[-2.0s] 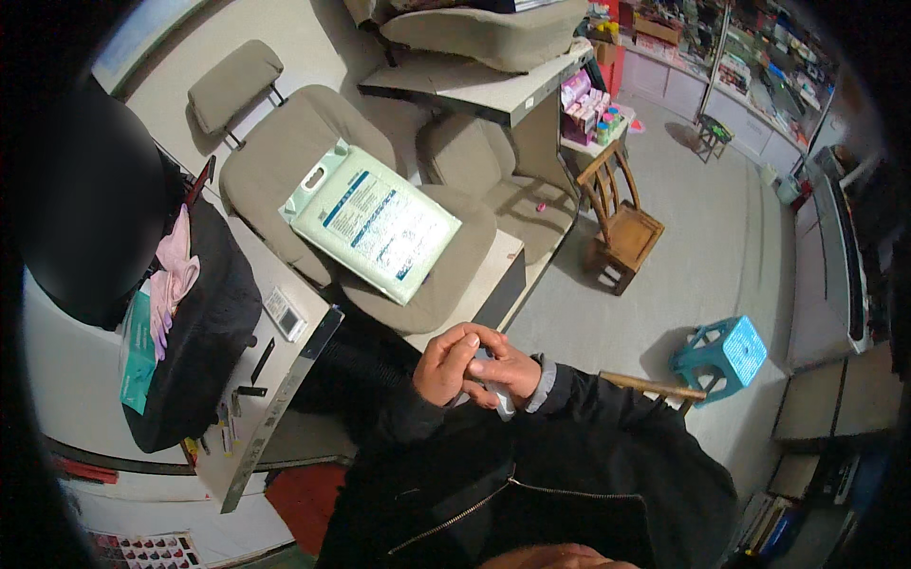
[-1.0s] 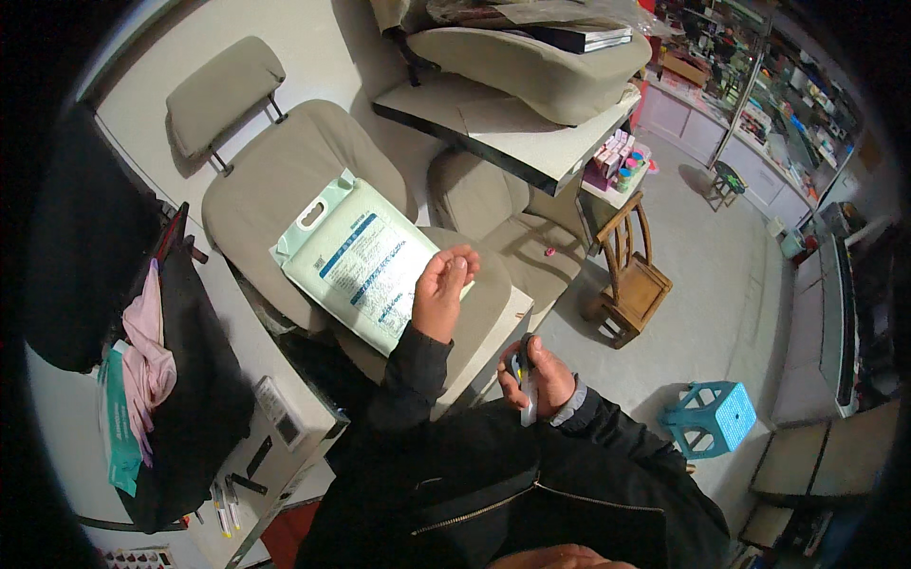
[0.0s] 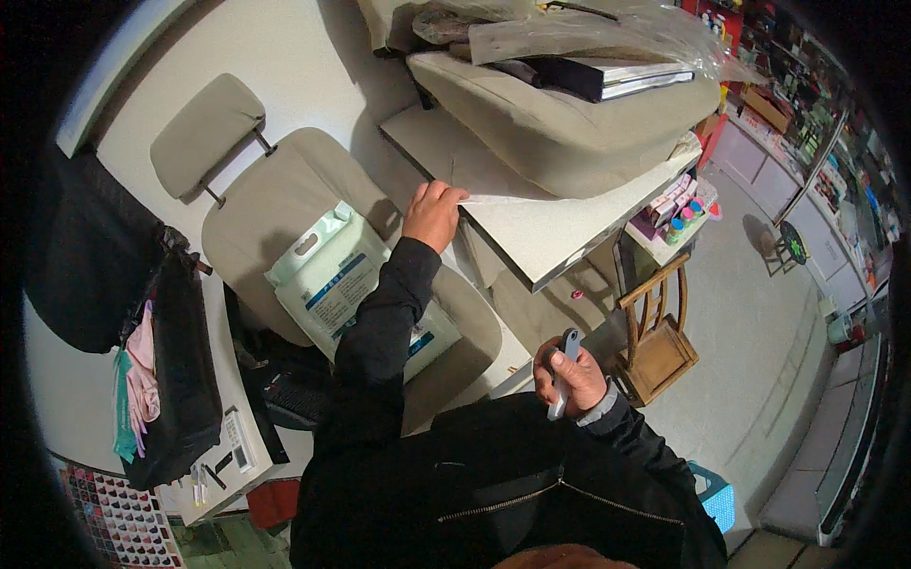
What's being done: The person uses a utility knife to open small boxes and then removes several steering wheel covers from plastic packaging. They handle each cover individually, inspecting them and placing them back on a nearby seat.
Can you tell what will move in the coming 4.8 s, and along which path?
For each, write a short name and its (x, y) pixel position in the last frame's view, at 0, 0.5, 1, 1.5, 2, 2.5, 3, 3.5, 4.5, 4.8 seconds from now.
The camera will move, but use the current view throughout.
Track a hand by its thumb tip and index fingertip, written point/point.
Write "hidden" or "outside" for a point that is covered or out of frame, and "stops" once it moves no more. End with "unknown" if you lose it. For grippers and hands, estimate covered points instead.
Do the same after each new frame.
gray utility knife: (564, 373) (530, 366) (540, 372) (548, 377) (549, 367) (560, 376) (619, 389) (619, 384) (630, 361) (616, 361)
white paper sheet: (491, 176) (486, 238) (500, 230) (496, 188) (504, 202) stops
left hand: (451, 207)/(460, 196) (418, 225)/(419, 221) (431, 212)/(431, 208) (435, 176)/(445, 162) (487, 247)/(493, 234) (471, 56)/(477, 38) (482, 15)/outside outside outside outside
right hand: (557, 354)/(546, 365) (522, 345)/(512, 358) (532, 352)/(525, 367) (538, 356)/(531, 369) (534, 351)/(530, 362) (538, 369)/(541, 370) (607, 374)/(606, 369) (606, 369)/(604, 368) (617, 347)/(614, 347) (601, 346)/(598, 352)

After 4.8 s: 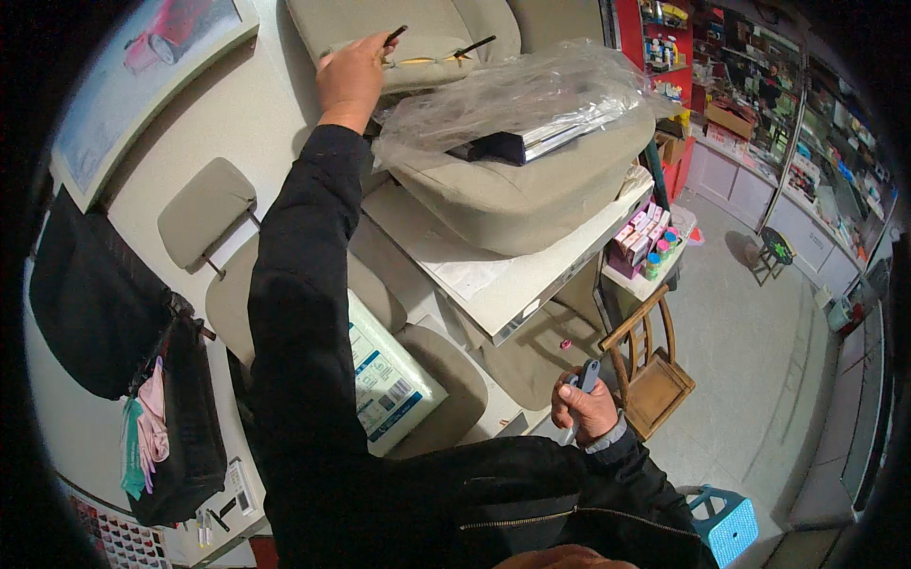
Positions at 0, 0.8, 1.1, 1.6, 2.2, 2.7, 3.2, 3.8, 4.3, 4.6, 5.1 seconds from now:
gray utility knife: (581, 398) (569, 393) (542, 401) (503, 411) (486, 417) (498, 417) (508, 412) (545, 403) (585, 391) (588, 391) (547, 395)
beige headrest with metal prongs: (399, 71) (302, 120) (267, 223) (393, 409) (424, 442) (432, 440) (425, 431) (296, 250) (318, 141) (312, 261) (381, 394)
left hand: (381, 47)/(389, 36) (241, 116)/(245, 108) (215, 236)/(217, 224) (346, 399)/(349, 396) (375, 431)/(372, 430) (383, 427)/(381, 426) (380, 410)/(384, 414) (235, 300)/(231, 296) (198, 185)/(220, 180) (216, 312)/(229, 302) (318, 397)/(328, 398)
right hand: (563, 386)/(564, 392) (551, 383)/(553, 386) (522, 396)/(525, 395) (483, 408)/(487, 410) (465, 413)/(470, 417) (475, 411)/(481, 418) (485, 407)/(494, 416) (524, 395)/(530, 409) (566, 382)/(571, 387) (572, 383)/(572, 383) (529, 391)/(532, 391)

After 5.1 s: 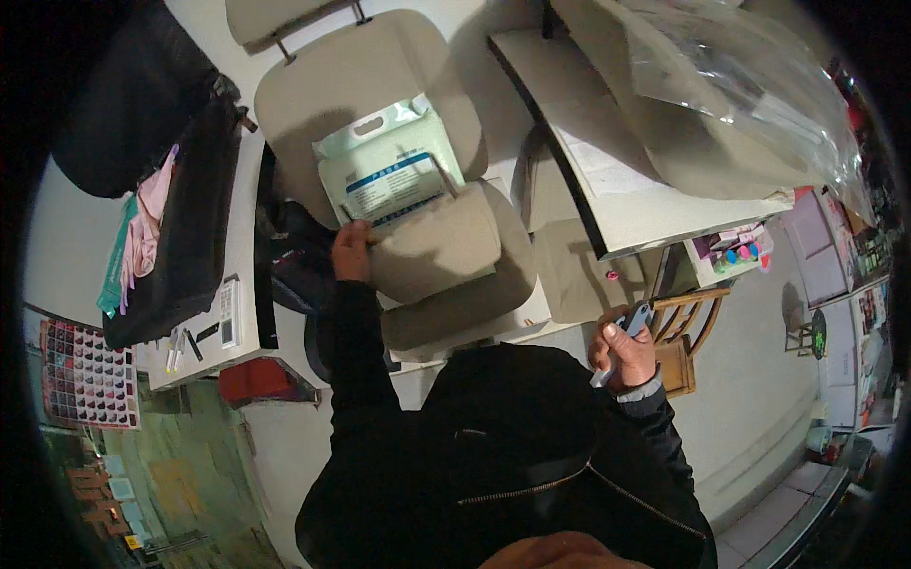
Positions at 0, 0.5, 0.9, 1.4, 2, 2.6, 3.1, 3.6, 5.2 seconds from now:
gray utility knife: (623, 341) (592, 328) (568, 312) (608, 296) (792, 285) (824, 342) (814, 391) (786, 431) (764, 417)
beige headrest with metal prongs: (433, 245) (451, 303) (451, 304) (474, 295) stops
empty clear plastic bag: (740, 92) (740, 92) (740, 92) (740, 92) (740, 92) (798, 159) (820, 236) (815, 296) (782, 286)
brown steering wheel cover in plastic: hidden hidden hidden hidden (774, 22) (774, 22) (774, 22) (791, 50) (765, 4)
left hand: (358, 223)/(367, 227) (406, 265)/(410, 267) (396, 264)/(397, 263) (442, 139)/(431, 107) (711, 116)/(736, 119) (771, 291)/(785, 297) (773, 307)/(790, 315) (743, 78)/(748, 25) unknown
right hand: (610, 327)/(609, 328) (575, 317)/(576, 318) (545, 304)/(547, 304) (578, 289)/(582, 282) (802, 259)/(793, 249) (832, 323)/(823, 317) (815, 356)/(808, 364) (795, 401)/(785, 404) (769, 392)/(760, 397)

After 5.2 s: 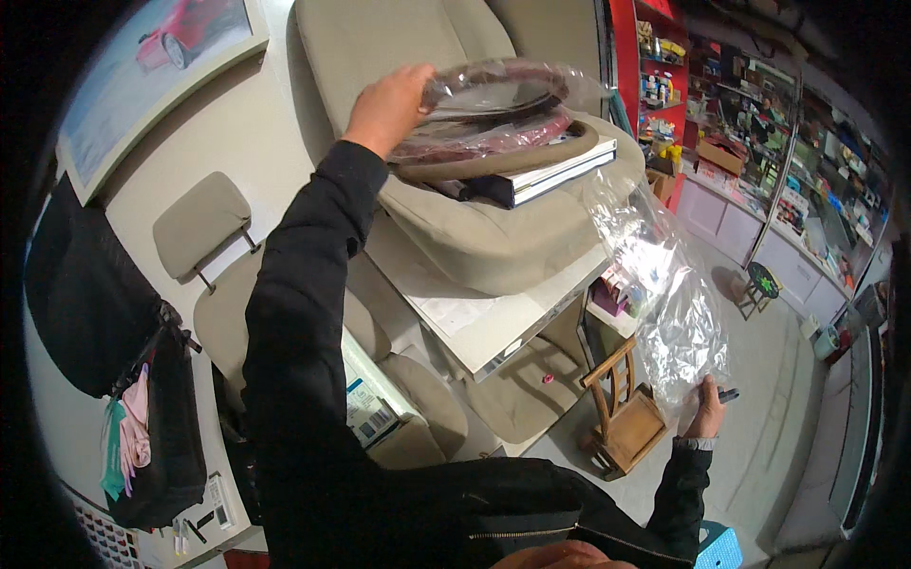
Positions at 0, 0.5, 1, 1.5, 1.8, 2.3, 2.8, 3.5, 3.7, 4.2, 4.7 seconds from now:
gray utility knife: (723, 397) (721, 401) (717, 390) (723, 382) (731, 411) (709, 446) (701, 429) (717, 403) (714, 396) (689, 393) (691, 369)
empty clear plastic bag: (666, 292) (665, 295) (668, 300) (675, 299) (681, 320) (695, 382) (658, 404) (670, 390) (671, 383) (632, 381) (622, 375)
brown steering wheel cover in plastic: (491, 92) (462, 74) (345, 42) (356, 87) (406, 128) (511, 184) (557, 159) (456, 131) (451, 140) (485, 203) (582, 216)
left hand: (434, 104)/(433, 75) (425, 78)/(397, 71) (257, 108)/(273, 117) (233, 202)/(264, 198) (251, 220)/(283, 217) (322, 223)/(353, 228) (369, 230)/(402, 233) (303, 231)/(336, 225) (313, 242)/(346, 240) (384, 272)/(405, 270) (450, 279)/(459, 283)
right hand: (712, 376)/(707, 387) (707, 382)/(705, 392) (703, 369)/(699, 378) (710, 362)/(706, 370) (718, 392)/(716, 400) (700, 429)/(694, 436) (692, 415)/(685, 423) (703, 385)/(704, 395) (700, 378)/(700, 388) (663, 374)/(672, 386) (663, 359)/(676, 367)

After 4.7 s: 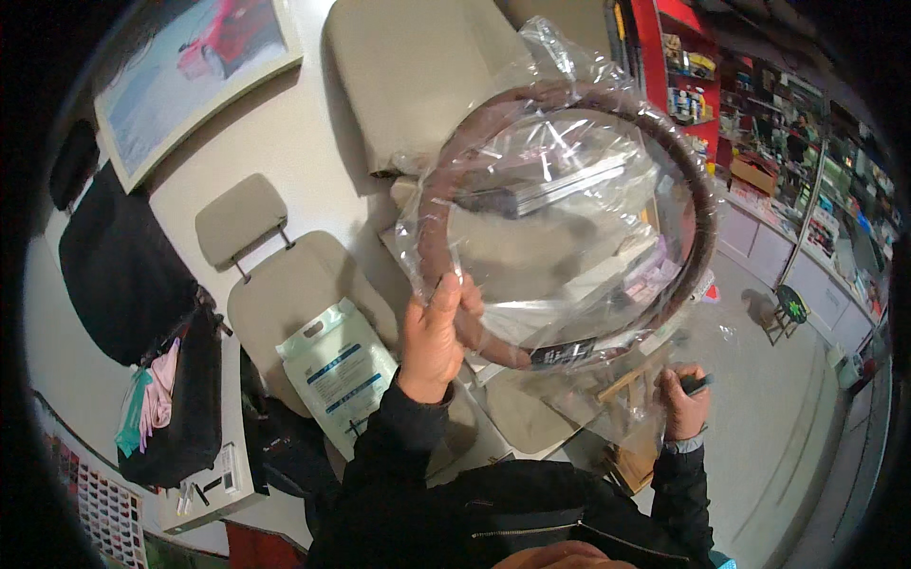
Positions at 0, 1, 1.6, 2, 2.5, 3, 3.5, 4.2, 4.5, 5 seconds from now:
gray utility knife: (693, 385) (712, 380) (721, 387) (728, 404) (723, 408) (721, 410) (728, 417) (717, 397) (705, 388) (697, 385)
empty clear plastic bag: (633, 391) (655, 378) (664, 383) (665, 394) (669, 402) (669, 402) (678, 408) (665, 399) (654, 392) (638, 388)
brown steering wheel cover in plastic: (567, 225) (533, 98) (464, 24) (496, 121) (501, 132) (502, 116) (483, 97) (356, 83) (318, 99) (339, 119)
red steering wheel cover in plastic: (520, 154) (520, 154) (520, 154) (520, 154) (520, 154) (504, 122) (483, 95) (366, 70) (326, 84) (358, 104)
left hand: (448, 279)/(459, 284) (355, 141)/(374, 148) (416, 66)/(379, 55) (466, 142)/(461, 118) (495, 172)/(501, 124) (493, 133)/(529, 94) (459, 104)/(458, 57) (292, 116)/(255, 118) (254, 169)/(238, 172) (258, 193)/(262, 184)
right hand: (665, 374)/(678, 383) (686, 369)/(694, 377) (696, 375)/(704, 383) (706, 390)/(713, 400) (699, 395)/(707, 406) (699, 397)/(704, 408) (707, 403)/(712, 411) (692, 386)/(701, 395) (681, 380)/(689, 387) (668, 378)/(676, 385)

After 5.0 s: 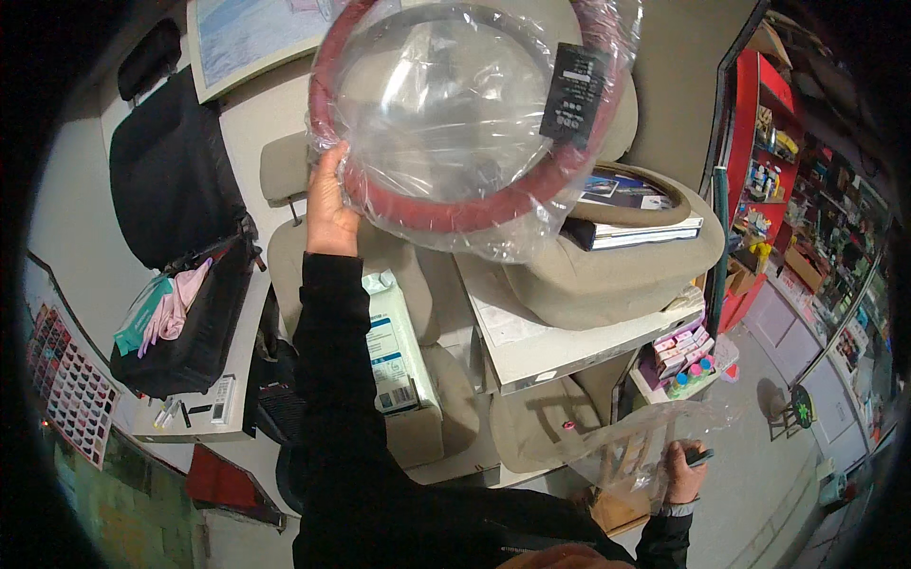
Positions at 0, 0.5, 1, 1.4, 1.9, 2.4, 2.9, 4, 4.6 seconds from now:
gray utility knife: (697, 458) (695, 467) (701, 485) (703, 489) (702, 482) (707, 475) (726, 482) (764, 509) (747, 506)
empty clear plastic bag: (643, 444) (647, 449) (661, 463) (658, 471) (656, 470) (658, 458) (670, 454) (702, 460) (671, 321)
brown steering wheel cover in plastic: (444, 97) (520, 90) (592, 107) (593, 187) (593, 187) (616, 198) stops
red steering wheel cover in plastic: (465, 88) (528, 85) (605, 96) (609, 162) (607, 167) (625, 181) stops
left hand: (341, 144)/(345, 135) (386, 110)/(406, 106) (490, 101)/(512, 106) (515, 132)/(531, 136) (508, 144)/(492, 151) (578, 248)/(621, 187) (564, 193)/(611, 153) (656, 413)/(665, 402) (655, 154)/(674, 174)
right hand: (674, 443)/(679, 452) (673, 453)/(676, 457) (683, 467)/(684, 475) (687, 473)/(688, 482) (684, 466)/(686, 476) (688, 457)/(690, 466) (706, 461)/(709, 473) (750, 483)/(749, 494) (738, 483)/(731, 494)

